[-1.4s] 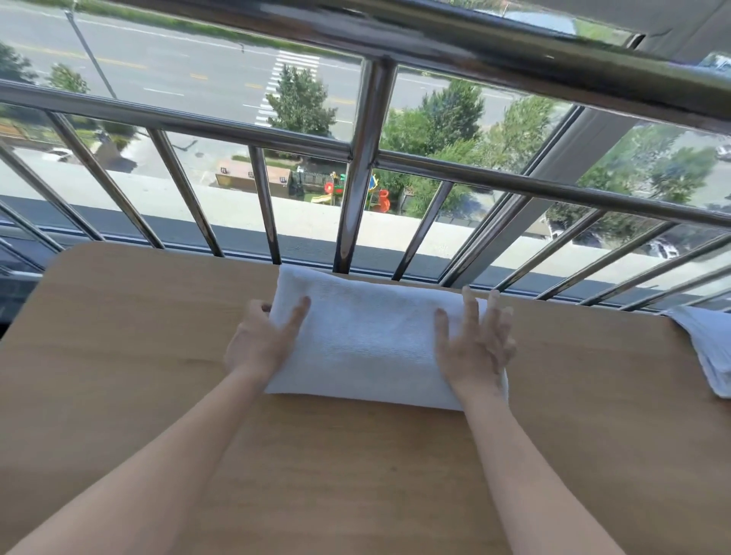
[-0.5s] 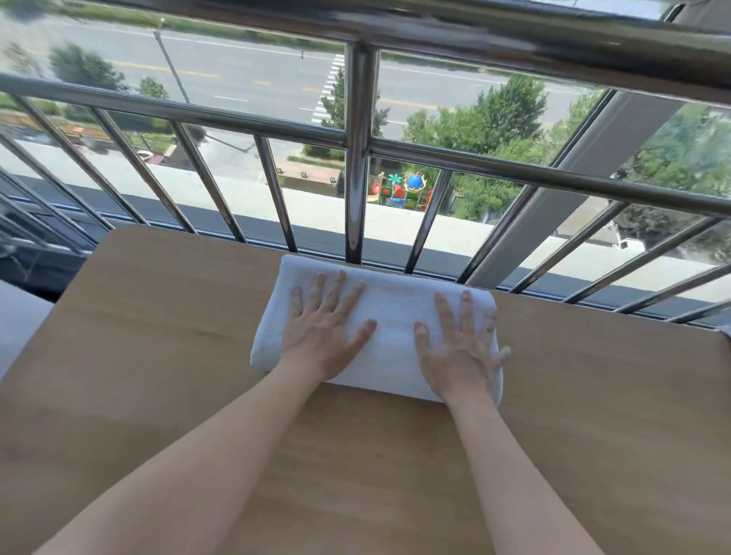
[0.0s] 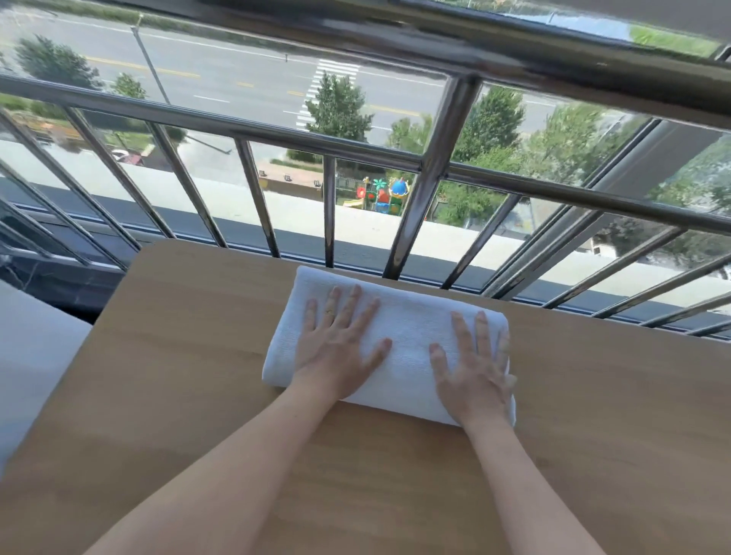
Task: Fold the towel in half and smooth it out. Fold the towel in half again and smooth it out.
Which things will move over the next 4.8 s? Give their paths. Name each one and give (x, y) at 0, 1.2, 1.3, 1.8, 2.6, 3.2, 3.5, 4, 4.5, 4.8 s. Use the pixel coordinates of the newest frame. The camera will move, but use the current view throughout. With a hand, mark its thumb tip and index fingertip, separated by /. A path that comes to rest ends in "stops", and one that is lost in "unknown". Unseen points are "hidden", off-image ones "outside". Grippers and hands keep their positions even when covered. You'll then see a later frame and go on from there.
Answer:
white folded towel: (394, 347) (227, 296) stops
left hand: (388, 337)/(374, 290) (211, 280)/(210, 240) (209, 283)/(209, 243) (270, 343)/(288, 306) outside outside outside outside outside outside
right hand: (436, 345)/(458, 311) (276, 284)/(295, 257) (273, 288)/(294, 259) (282, 352)/(302, 317) outside outside outside outside outside outside

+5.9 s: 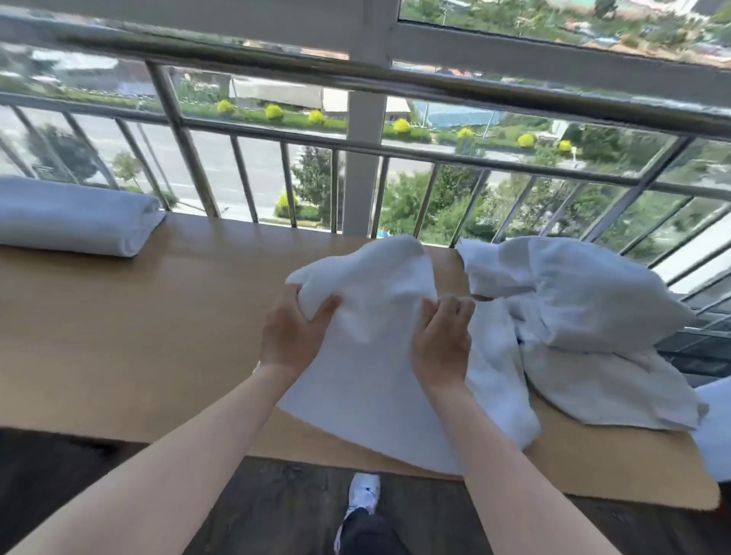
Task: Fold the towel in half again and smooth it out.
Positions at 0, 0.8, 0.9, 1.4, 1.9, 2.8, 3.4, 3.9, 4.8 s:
white towel: (388, 355) (307, 330) (307, 326) (276, 318) (243, 305) (255, 307) (256, 309) (254, 310) (260, 313)
left hand: (332, 295)/(306, 295) (223, 293)/(199, 292) (226, 287)/(204, 290) (190, 255)/(186, 272) (171, 240)/(186, 245) (156, 266)/(169, 292) (128, 302)/(148, 316) (147, 289)/(154, 291) (194, 238)/(191, 239)
right hand: (431, 300)/(437, 308) (254, 305)/(280, 283) (257, 302)/(280, 283) (238, 293)/(263, 278) (195, 295)/(232, 284) (186, 311)/(213, 291) (188, 314)/(214, 292) (187, 317)/(215, 297) (193, 330)/(219, 308)

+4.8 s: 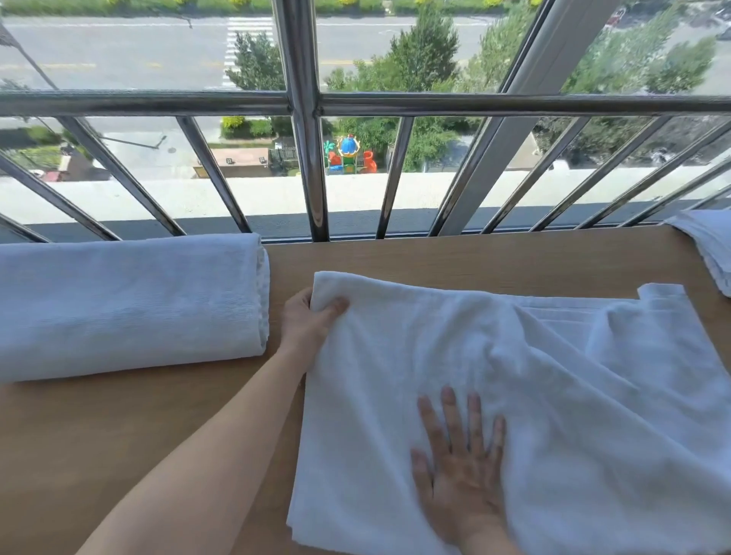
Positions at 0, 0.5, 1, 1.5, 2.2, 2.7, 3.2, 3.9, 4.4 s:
white towel: (514, 412) (517, 412) (511, 418) (521, 414) (534, 397) (549, 399) (583, 391) (638, 389) (620, 392)
left hand: (349, 299)/(339, 297) (354, 318)/(313, 288) (499, 381)/(471, 344) (633, 371)/(577, 348) (598, 320)/(575, 297) (584, 312)/(539, 306) (704, 318)/(650, 282) outside/(697, 285) (718, 304)/(690, 292)
right hand: (418, 451)/(428, 402) (415, 452)/(427, 396) (596, 373)/(586, 353) (640, 328)/(656, 319) outside (706, 338)/(702, 338) outside outside outside

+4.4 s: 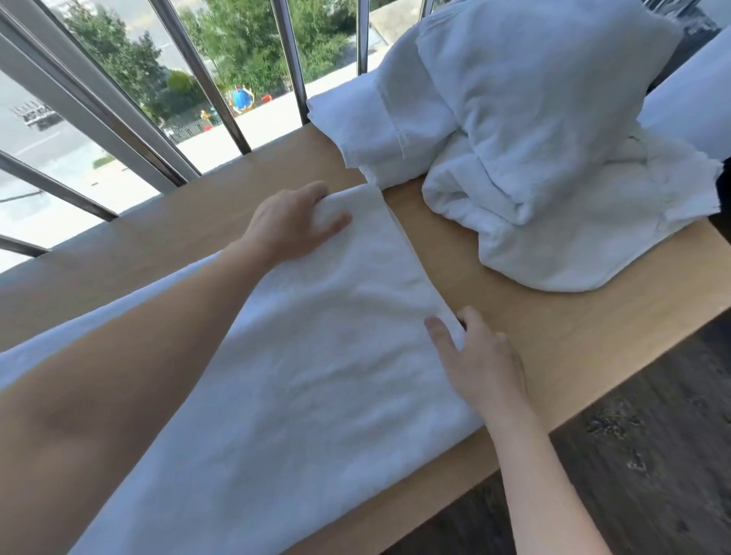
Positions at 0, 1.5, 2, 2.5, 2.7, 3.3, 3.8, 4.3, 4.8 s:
white towel: (234, 383) (200, 410) (193, 414) (200, 422) (197, 423) (189, 421) (166, 445) (185, 429) (183, 431)
left hand: (345, 214)/(319, 210) (290, 259)/(283, 223) (261, 343)/(232, 305) (277, 366)/(261, 316) (292, 370)/(268, 313) (283, 398)/(289, 350) (273, 441)/(251, 389) (268, 439)/(250, 386) (262, 440)/(243, 386)
right hand: (431, 316)/(450, 332) (417, 232)/(425, 240) (299, 311)/(297, 281) (307, 266)/(310, 222) (344, 241)/(347, 200) (356, 348)/(368, 300) (280, 410)/(274, 364) (389, 359)/(393, 313) (292, 427)/(289, 375)

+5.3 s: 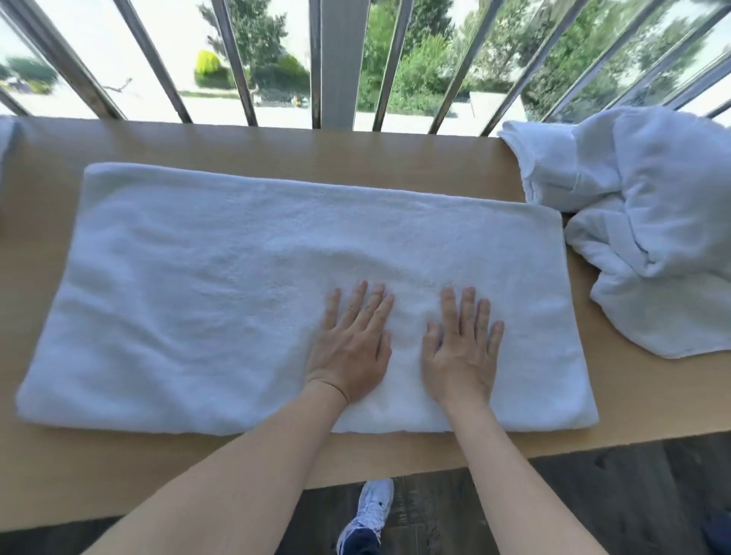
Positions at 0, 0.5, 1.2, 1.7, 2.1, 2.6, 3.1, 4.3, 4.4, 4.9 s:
white towel: (314, 300) (331, 301) (321, 305) (328, 299) (329, 301) (326, 297) (326, 297) (365, 293) (365, 293) (393, 294)
left hand: (383, 332)/(385, 293) (243, 334)/(246, 291) (218, 276)/(220, 231) (183, 217)/(170, 178) (221, 288)/(227, 245) (191, 348)/(191, 297) (226, 317)/(216, 268) (518, 256)/(507, 217) (544, 262)/(533, 224) (579, 274)/(573, 270)
right hand: (438, 323)/(456, 289) (274, 309)/(297, 274) (275, 312)/(302, 274) (276, 310)/(302, 271) (282, 312)/(304, 271) (281, 312)/(303, 272) (280, 311)/(294, 274) (543, 276)/(562, 251) (552, 292)/(572, 270) (576, 321)/(575, 340)

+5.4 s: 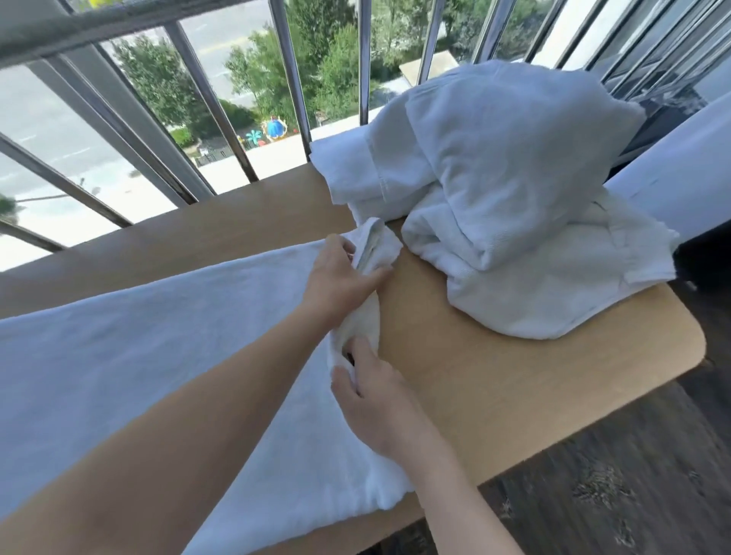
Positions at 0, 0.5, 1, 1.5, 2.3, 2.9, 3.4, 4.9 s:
white towel: (200, 395) (151, 422) (108, 431) (96, 436) (87, 434) (44, 439) (75, 430) (62, 425)
left hand: (389, 265)/(356, 255) (214, 253)/(208, 280) outside outside outside outside outside outside
right hand: (335, 368)/(343, 373) (196, 410)/(219, 414) outside outside outside outside outside/(19, 430) (26, 499)/(35, 440)

